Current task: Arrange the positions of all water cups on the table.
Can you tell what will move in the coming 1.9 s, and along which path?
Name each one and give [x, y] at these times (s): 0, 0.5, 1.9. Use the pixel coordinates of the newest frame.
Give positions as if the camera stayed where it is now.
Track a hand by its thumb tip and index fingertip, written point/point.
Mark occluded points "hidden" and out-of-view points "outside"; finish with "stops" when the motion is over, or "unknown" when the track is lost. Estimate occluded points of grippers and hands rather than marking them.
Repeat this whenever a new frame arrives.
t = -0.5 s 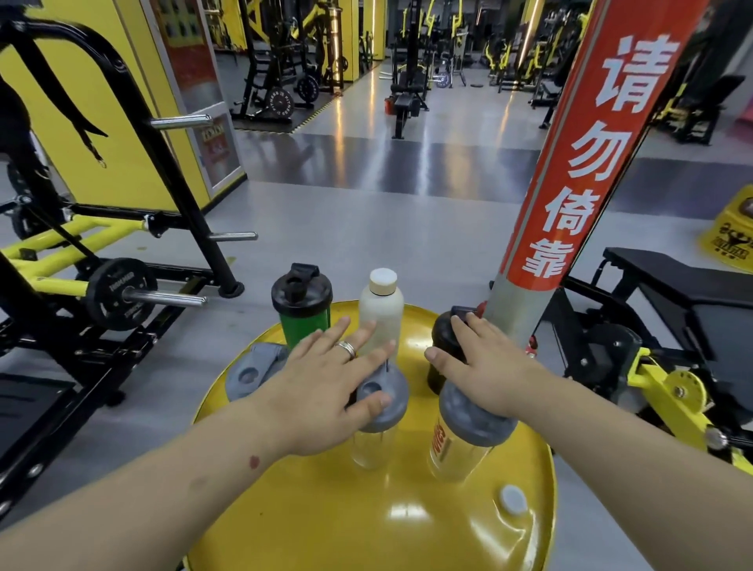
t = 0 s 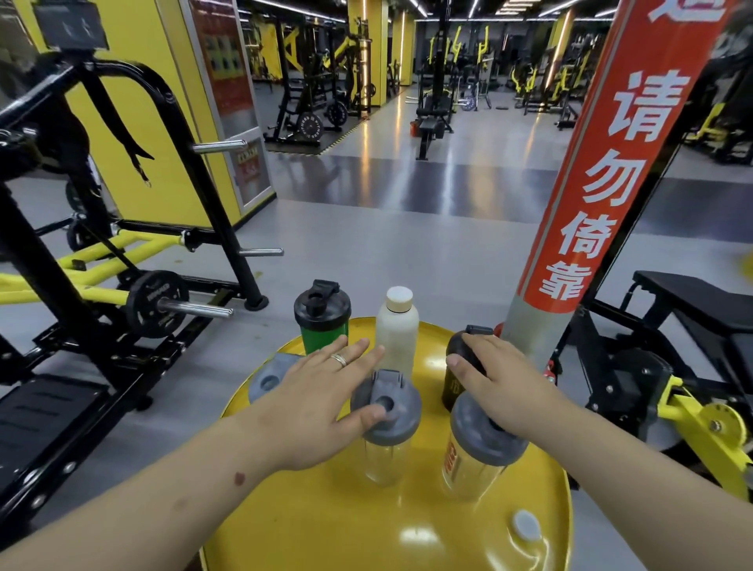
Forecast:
clear shaker cup with gray lid: [385, 429] [368, 424] [365, 421]
left hand: [383, 404]/[385, 344] [287, 429]/[315, 351] [300, 414]/[313, 325]
right hand: [450, 357]/[462, 343] [369, 453]/[373, 351] [350, 410]/[371, 334]

